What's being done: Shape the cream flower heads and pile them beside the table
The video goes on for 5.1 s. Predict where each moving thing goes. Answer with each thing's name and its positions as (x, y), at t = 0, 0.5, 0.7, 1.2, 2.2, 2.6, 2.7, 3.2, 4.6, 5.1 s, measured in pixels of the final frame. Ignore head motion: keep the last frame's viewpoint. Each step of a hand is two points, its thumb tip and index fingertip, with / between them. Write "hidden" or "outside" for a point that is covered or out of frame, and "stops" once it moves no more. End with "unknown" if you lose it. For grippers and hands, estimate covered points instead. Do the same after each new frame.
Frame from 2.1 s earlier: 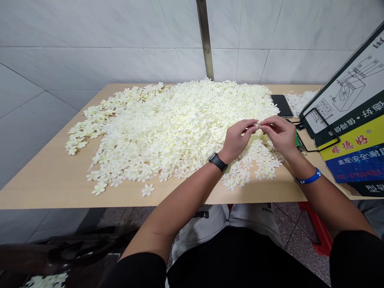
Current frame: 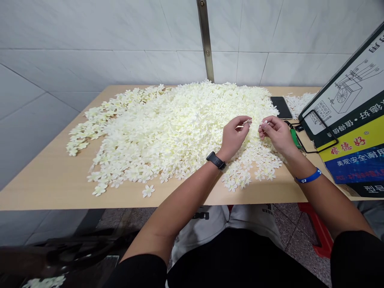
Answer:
cream flower head: (248, 123) (252, 127) (250, 125) (250, 124) (252, 123) (257, 126) (258, 127) (255, 129) hidden hidden
left hand: (248, 123)/(251, 120) (254, 123)/(253, 125) (252, 119)/(251, 124) (251, 123)/(252, 121) (253, 122)/(251, 123) (258, 127)/(256, 128) (258, 128)/(257, 128) (256, 125)/(253, 133) (166, 93)/(163, 75) (69, 147)/(63, 147)
right hand: (260, 124)/(261, 126) (260, 123)/(263, 128) (261, 123)/(261, 124) (266, 117)/(268, 128) (257, 127)/(255, 123) (258, 125)/(262, 132) (260, 124)/(263, 134) (256, 128)/(260, 135) unknown

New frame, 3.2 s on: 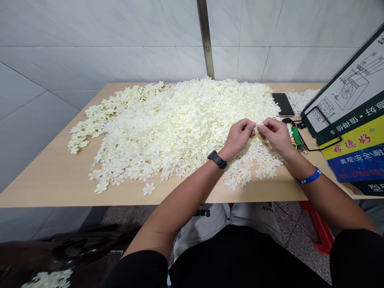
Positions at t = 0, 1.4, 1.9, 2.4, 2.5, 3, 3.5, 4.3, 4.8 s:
cream flower head: hidden hidden (72, 144) (69, 145) (73, 137) (221, 117) (265, 138) stops
left hand: (257, 122)/(254, 131) (165, 90)/(161, 71) (70, 145)/(64, 145) (71, 145)/(66, 147) (77, 135)/(76, 138) (221, 119)/(221, 116) (272, 152)/(266, 138) (270, 149)/(276, 124) (260, 138)/(268, 133)

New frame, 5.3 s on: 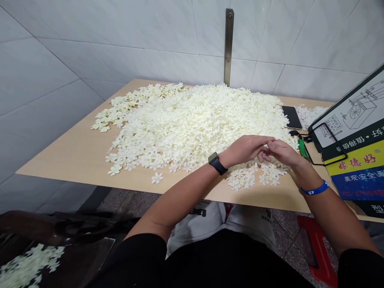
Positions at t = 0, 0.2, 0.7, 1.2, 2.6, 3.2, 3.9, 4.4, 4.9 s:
cream flower head: (266, 146) (269, 146) (266, 144) (270, 140) (268, 138) (269, 138) (266, 136) (266, 139) (262, 144)
left hand: (266, 147)/(276, 140) (265, 146)/(277, 140) (266, 147)/(272, 141) (271, 151)/(270, 141) (269, 143)/(273, 136) (263, 139)/(276, 132) (265, 136)/(267, 139) (266, 141)/(265, 145) (267, 147)/(258, 149)
right hand: (268, 142)/(262, 159) (273, 140)/(263, 157) (269, 137)/(265, 158) (269, 139)/(271, 153) (272, 135)/(267, 151) (269, 137)/(265, 145) (267, 135)/(268, 143) (267, 138)/(265, 145) (265, 141)/(262, 147)

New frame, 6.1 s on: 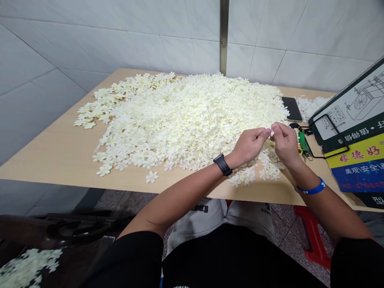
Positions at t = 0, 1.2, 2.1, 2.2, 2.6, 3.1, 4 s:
cream flower head: (272, 133) (263, 132) (263, 126) stops
left hand: (272, 125)/(257, 141) (268, 121)/(252, 138) (261, 124)/(263, 124) (261, 124)/(263, 124) (259, 125)/(262, 125) (257, 122)/(255, 129) (257, 121)/(257, 126)
right hand: (271, 126)/(276, 141) (265, 126)/(269, 141) (266, 126)/(266, 124) (264, 127)/(266, 125) (261, 129)/(264, 127) stops

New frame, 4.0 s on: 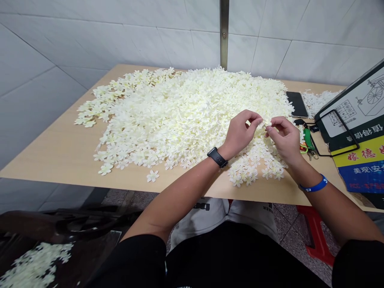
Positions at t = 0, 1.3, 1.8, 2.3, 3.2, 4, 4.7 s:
left hand: (261, 118)/(260, 123) (266, 124)/(266, 122) (262, 119)/(259, 126) (261, 120)/(258, 124) (259, 118)/(256, 126) (259, 119)/(258, 125) (264, 123)/(263, 126)

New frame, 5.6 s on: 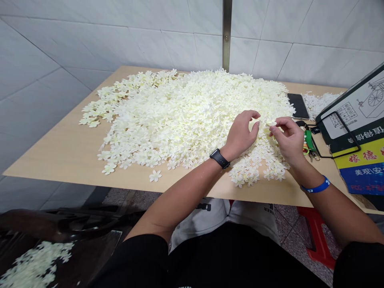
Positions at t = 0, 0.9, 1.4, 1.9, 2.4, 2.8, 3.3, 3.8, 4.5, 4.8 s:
left hand: (260, 120)/(260, 120) (266, 122)/(270, 121) (262, 120)/(261, 126) (265, 123)/(264, 127) (265, 120)/(265, 124) (267, 124)/(268, 127) (264, 121)/(263, 127) (267, 122)/(270, 121) (266, 122)/(266, 128) (263, 120)/(261, 127)

